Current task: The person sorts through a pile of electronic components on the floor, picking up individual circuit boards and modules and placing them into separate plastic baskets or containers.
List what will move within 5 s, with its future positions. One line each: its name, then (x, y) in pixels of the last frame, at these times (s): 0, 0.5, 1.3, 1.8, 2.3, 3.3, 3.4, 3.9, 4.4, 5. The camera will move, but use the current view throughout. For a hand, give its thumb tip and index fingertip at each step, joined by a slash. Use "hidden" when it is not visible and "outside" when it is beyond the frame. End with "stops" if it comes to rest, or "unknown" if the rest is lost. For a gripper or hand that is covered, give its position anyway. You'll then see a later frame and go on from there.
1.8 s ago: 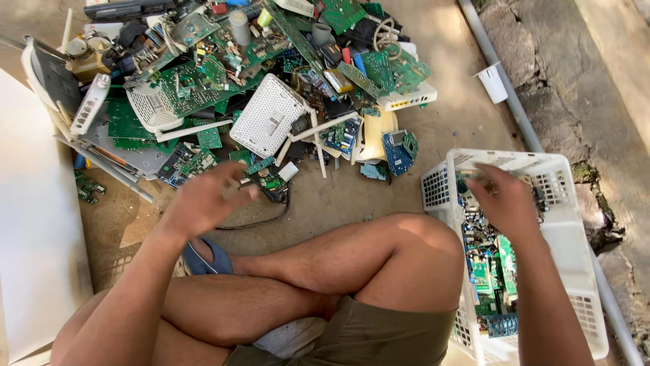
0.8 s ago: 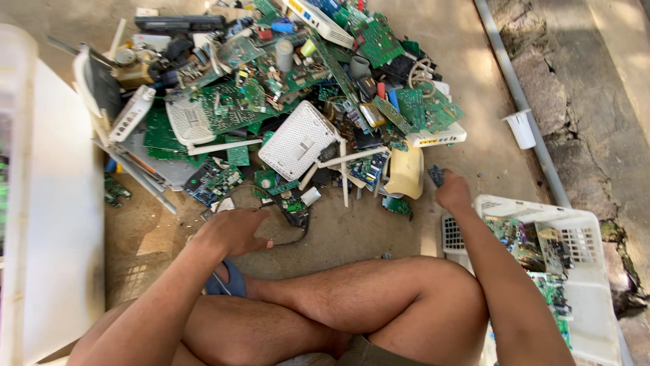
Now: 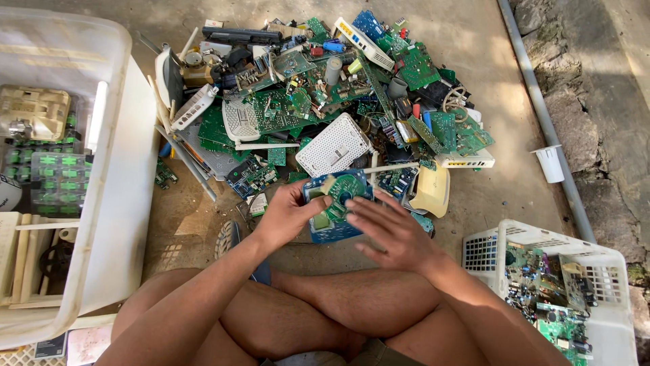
blue circuit board with LCD: (338, 206) (337, 234) (330, 213) (326, 214) (322, 216) (345, 192) (372, 180) outside outside outside
small round green circuit board: (345, 193) (347, 226) (586, 289) outside outside stops
left hand: (335, 200)/(327, 206) (339, 219)/(333, 226) (321, 203)/(308, 206) unknown
right hand: (356, 240)/(348, 217) (353, 225)/(354, 205) (604, 304)/(600, 305) outside outside (362, 186)/(372, 203) (389, 184)/(410, 197) (614, 360)/(597, 346) outside (514, 263)/(524, 268)

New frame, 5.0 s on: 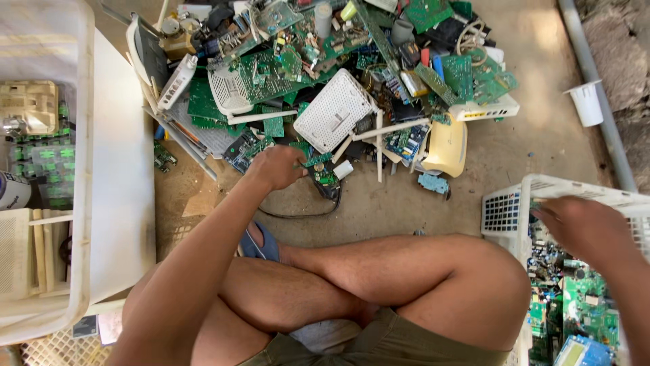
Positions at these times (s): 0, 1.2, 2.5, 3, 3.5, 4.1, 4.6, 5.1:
white Tenda router with three antennas: (334, 111) (334, 114) (338, 148) (342, 147) (448, 126) (292, 288) outside (157, 365)
left hand: (306, 172)/(304, 161) (330, 136)/(302, 81) (296, 145)/(300, 134) (298, 148)/(304, 135) (280, 147)/(288, 127) (198, 333)/(208, 288) outside outside/(69, 327)
right hand: (534, 214)/(546, 218) (434, 108)/(435, 93) (369, 165)/(364, 148) (381, 158)/(376, 151) (517, 146)/(499, 154) (351, 256)/(340, 232) (160, 306)/(158, 262) (182, 274)/(115, 231)

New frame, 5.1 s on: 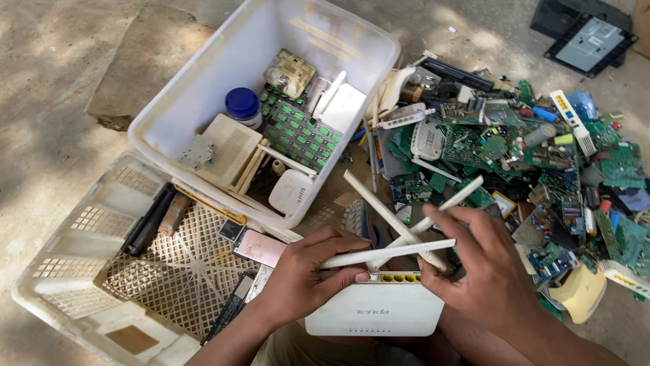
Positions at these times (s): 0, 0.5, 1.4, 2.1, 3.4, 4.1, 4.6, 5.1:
white Tenda router with three antennas: (374, 306) (501, 293) (470, 241) (462, 227) (406, 191) (254, 124) (279, 181) (285, 173)
left hand: (364, 275)/(368, 245) (521, 257)/(529, 234) (478, 201)/(476, 179) (472, 180)/(468, 172) (377, 169)/(381, 156) (226, 112)/(230, 111) (256, 173)/(242, 177) (210, 171)/(197, 138)
right hand: (425, 258)/(428, 208) (533, 277)/(519, 262) (510, 234)/(482, 206) (498, 233)/(484, 202) (485, 241)/(518, 204) (451, 237)/(465, 208) (442, 240)/(452, 211) (444, 241)/(451, 212)

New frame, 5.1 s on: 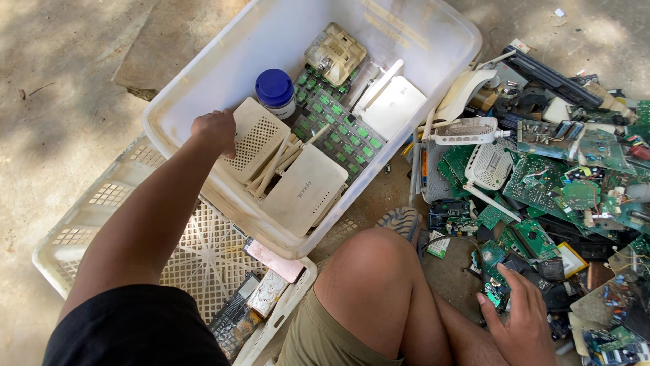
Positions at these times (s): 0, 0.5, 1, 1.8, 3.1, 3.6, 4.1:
small gray circuit breaker: (229, 134) (239, 129) (375, 62) (443, 80) hidden hidden hidden
small silver battery: (518, 307) (518, 307) (518, 307) (524, 304) (496, 182) (219, 254) (257, 262)
left hand: (234, 160)/(226, 121) (258, 131)/(225, 94) (383, 67)/(361, 53) (473, 90)/(479, 87) (499, 196)/(503, 166) (210, 257)/(207, 250) (248, 263)/(247, 260)
right hand: (482, 300)/(500, 267) (470, 300)/(482, 268) (461, 307)/(468, 276) (543, 308)/(536, 298) (530, 244)/(534, 223) unknown

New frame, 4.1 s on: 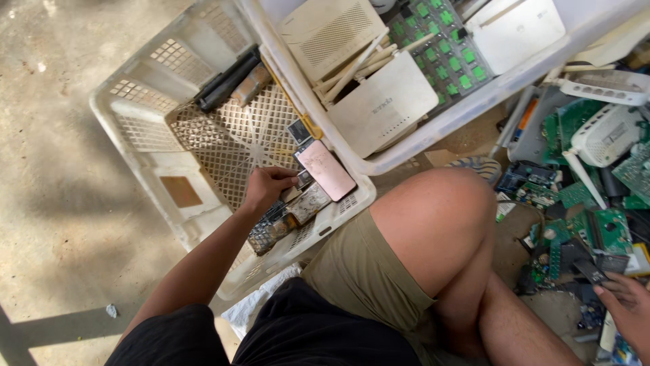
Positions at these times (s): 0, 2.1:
small silver battery: (303, 180) (303, 193)
small flat black battery: (591, 272) (285, 163)
left hand: (296, 179)/(294, 175) (276, 164)/(285, 155)
right hand: (576, 268)/(578, 248) (557, 287)/(560, 245)

